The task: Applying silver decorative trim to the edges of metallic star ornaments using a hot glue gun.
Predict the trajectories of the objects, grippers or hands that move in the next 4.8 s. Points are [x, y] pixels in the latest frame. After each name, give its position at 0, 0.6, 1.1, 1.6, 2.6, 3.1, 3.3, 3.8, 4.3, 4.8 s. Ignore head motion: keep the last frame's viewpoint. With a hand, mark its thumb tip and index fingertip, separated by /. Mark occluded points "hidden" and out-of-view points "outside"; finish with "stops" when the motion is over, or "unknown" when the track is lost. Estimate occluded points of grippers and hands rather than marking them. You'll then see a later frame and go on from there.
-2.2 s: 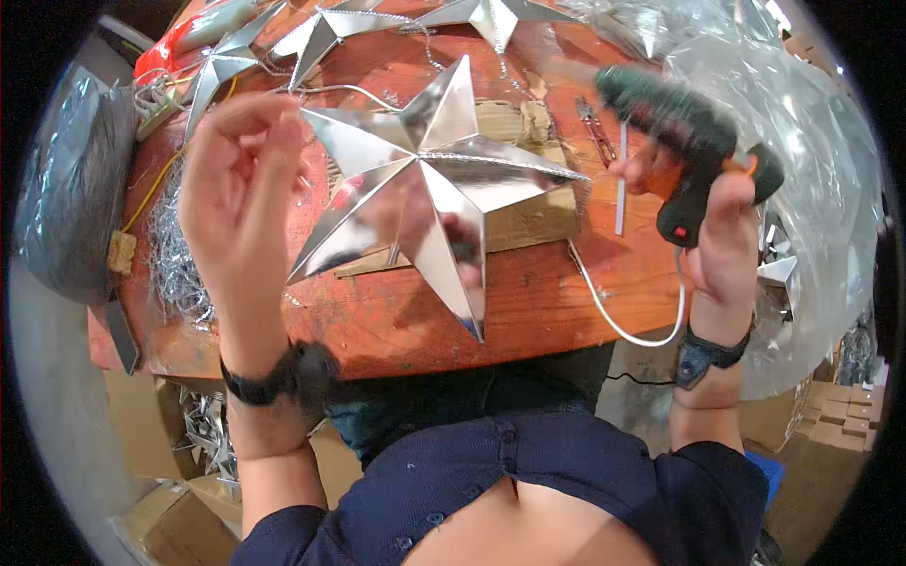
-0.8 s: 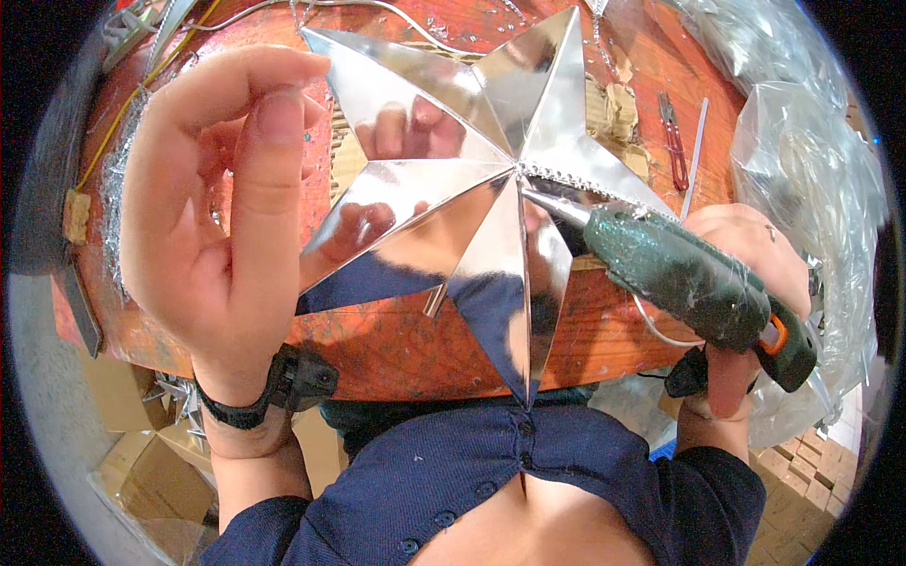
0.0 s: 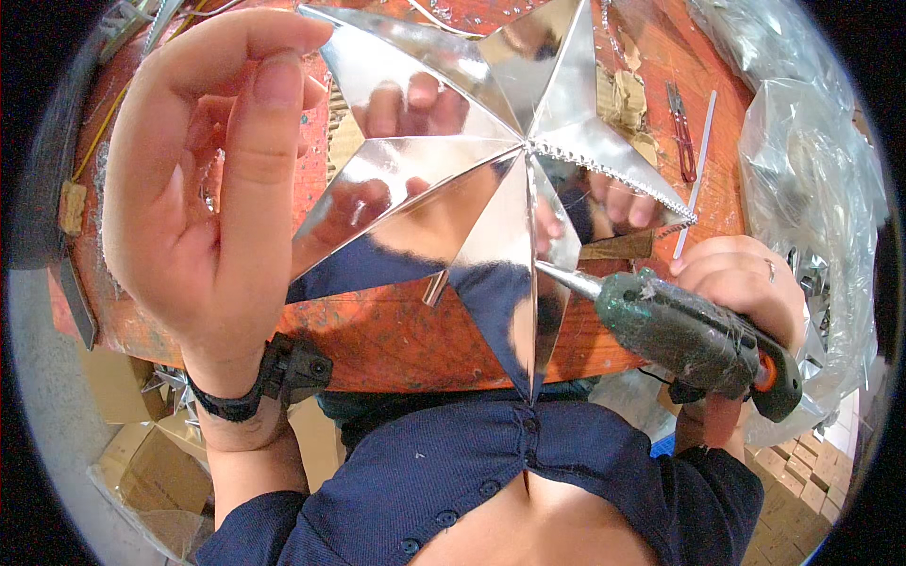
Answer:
dark green hot glue gun: [685, 335] [676, 375] [654, 412] [644, 436] [701, 233] [697, 214] stops
silver beaded trim strand: hidden hidden hidden hidden hidden hidden [46, 248] hidden [697, 285] [655, 218]
left hand: [274, 77]/[293, 32] [317, 71]/[347, 14] [285, 72]/[299, 33] [268, 72]/[283, 32] [436, 407]/[471, 372] [201, 218]/[192, 206] unknown
right hand: [696, 371]/[699, 304] [689, 463]/[690, 336] [666, 487]/[681, 364] [660, 498]/[677, 384] [733, 270]/[725, 224] [787, 292]/[783, 252] [817, 306]/[815, 261] unknown

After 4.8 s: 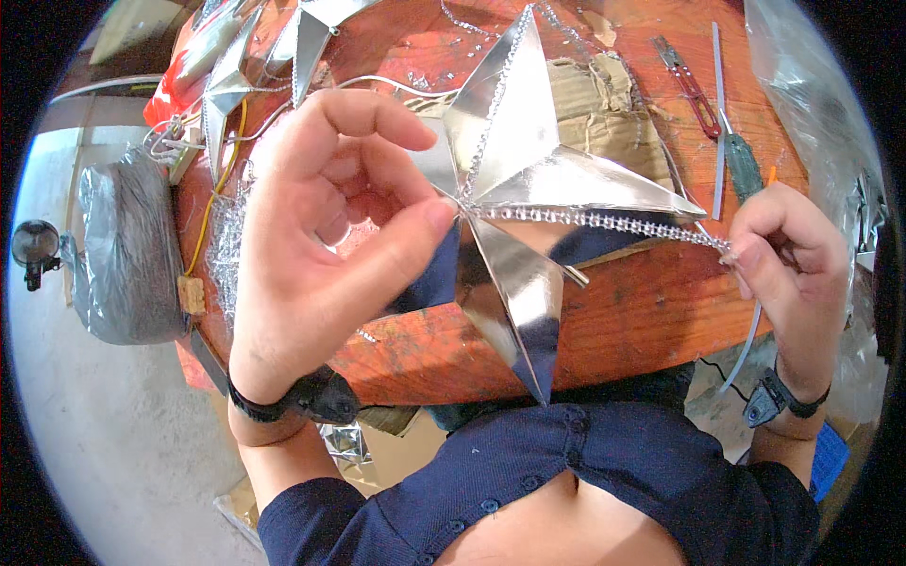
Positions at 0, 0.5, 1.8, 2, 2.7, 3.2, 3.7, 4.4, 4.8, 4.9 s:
silver beaded trim strand: [602, 221] [609, 219] [598, 222] [602, 225] [571, 232] [562, 229] [563, 226] [558, 202] stops
left hand: [441, 213]/[425, 134] [447, 216]/[456, 141] [475, 353]/[431, 204] [492, 355]/[453, 213] [489, 322]/[456, 227] [486, 326]/[451, 221] [485, 329]/[450, 220] [477, 335]/[439, 208] [481, 326]/[439, 205] [480, 326]/[439, 205]
right hand: [734, 232]/[739, 254] [738, 227]/[741, 247] [728, 224]/[733, 234] [727, 229]/[732, 237] [715, 224]/[723, 235] [711, 218]/[720, 230] [708, 217]/[711, 230] [698, 216]/[689, 212] [701, 210]/[696, 210] [702, 209]/[696, 209]

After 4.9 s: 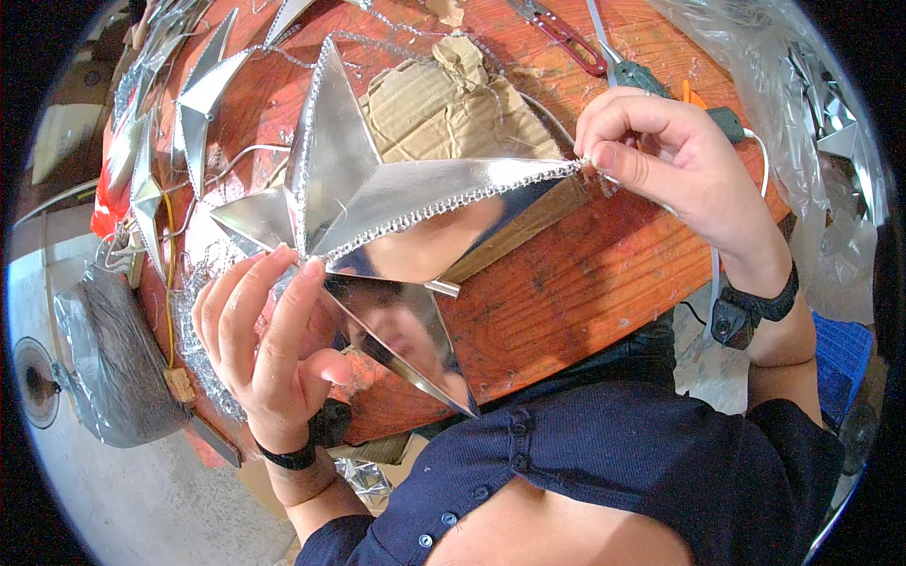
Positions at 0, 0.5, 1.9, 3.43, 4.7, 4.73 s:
dark green hot glue gun: [646, 82] [646, 82] outside [585, 203] [612, 174] [616, 174]
silver beaded trim strand: [457, 201] [453, 202] [493, 162] stops
left hand: [366, 369]/[305, 265] [359, 385]/[302, 274] [236, 275]/[230, 282] [240, 285]/[226, 312] [220, 283]/[223, 284] [220, 283]/[224, 284]
right hand: [592, 161]/[591, 162] [659, 145]/[642, 129] [739, 1]/outside [478, 318]/[542, 194] [525, 265]/[553, 166] [532, 254]/[551, 170]

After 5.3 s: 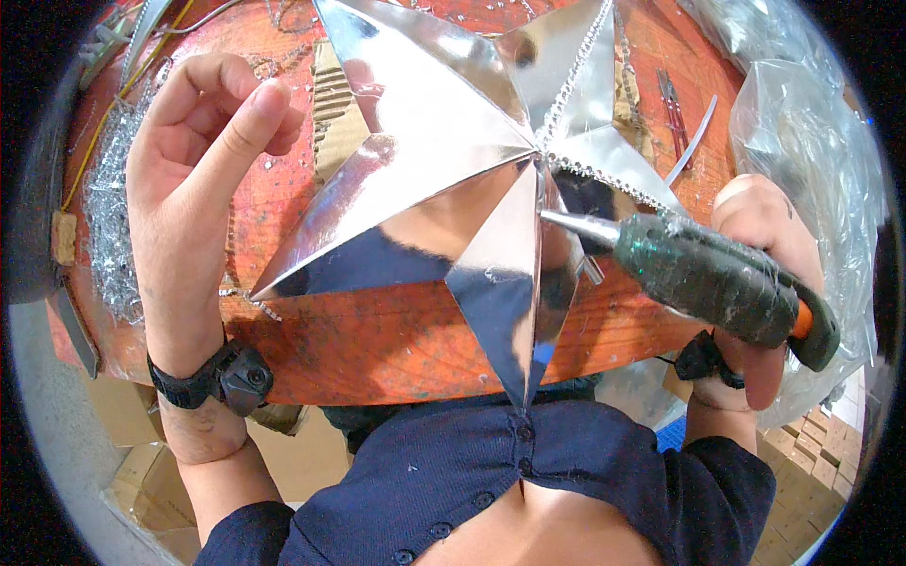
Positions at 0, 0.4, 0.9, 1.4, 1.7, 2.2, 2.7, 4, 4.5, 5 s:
dark green hot glue gun: [715, 280] [711, 322] [701, 329] [689, 376] [770, 208] [757, 188] [748, 240] [687, 376] [665, 413] [650, 428]
left hand: [268, 86]/[262, 101] [271, 83]/[264, 98] [271, 91]/[268, 103] [272, 80]/[266, 95] [380, 409]/[383, 352] [651, 486]/[701, 459] [564, 467]/[634, 455] [115, 106]/[136, 195] [148, 119]/[178, 164] [184, 123]/[217, 119]
right hand: [738, 314]/[721, 249] [697, 383]/[712, 287] [691, 344]/[707, 287] [689, 390]/[702, 316] [742, 326]/[799, 213] [773, 278]/[821, 243] [750, 355]/[753, 263] [693, 455]/[690, 345] [667, 496]/[675, 368] [654, 498]/[665, 377]

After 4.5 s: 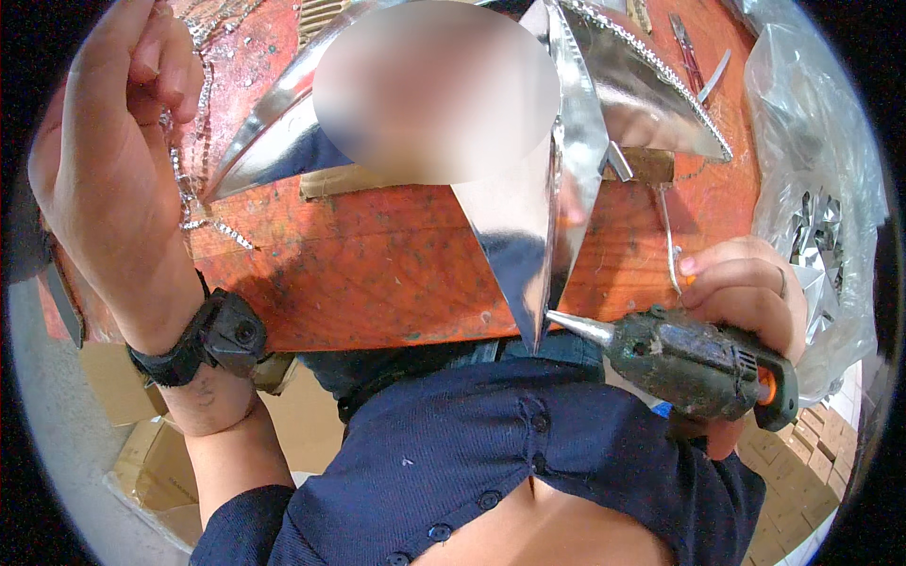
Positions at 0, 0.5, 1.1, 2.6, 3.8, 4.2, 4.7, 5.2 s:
dark green hot glue gun: [694, 365] [674, 384] [766, 315] [731, 167] stops
silver beaded trim strand: hidden hidden hidden hidden [785, 260] [695, 307] [713, 206] [662, 160]
left hand: [134, 9]/[154, 52] [167, 25]/[202, 25] [266, 68]/[302, 30] [198, 141]/[188, 143] [767, 216]/[811, 93] [599, 267]/[623, 138] [551, 89]/outside outside
right hand: [695, 464]/[708, 308] [681, 466]/[697, 320] [763, 358]/[762, 297] [846, 272]/[851, 238] [795, 303]/[777, 301] [727, 334]/[730, 323] [744, 325]/[742, 311] [765, 242]/[760, 235]

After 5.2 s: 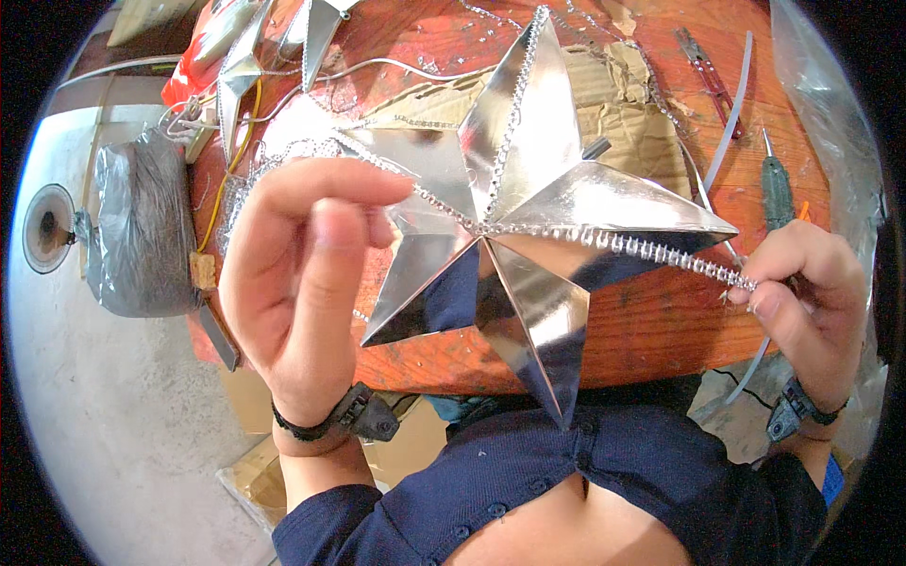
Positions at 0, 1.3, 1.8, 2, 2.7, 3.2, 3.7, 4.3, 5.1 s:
dark green hot glue gun: [777, 194] [777, 194] [777, 194] [777, 194] [777, 194] [777, 194] [777, 194] [777, 194] [854, 212]
silver beaded trim strand: [630, 246] [626, 236] [616, 237] [618, 236] [612, 231] [612, 232] [613, 228] [613, 218] [613, 218]
left hand: [376, 222]/[380, 186] [476, 464]/[468, 256] [473, 452]/[451, 250] [475, 447]/[449, 250] [482, 443]/[451, 241] [490, 448]/[470, 247] [499, 428]/[468, 237] [110, 377]/[102, 320] [275, 170]/[276, 155]
right hand: [759, 302]/[756, 294] [751, 239]/[757, 247] [736, 239]/[741, 249] [735, 238]/[741, 251] [734, 228]/[739, 249] [730, 222]/[733, 241] [732, 223]/[732, 242] [808, 288]/[810, 237] [838, 271]/[840, 175]

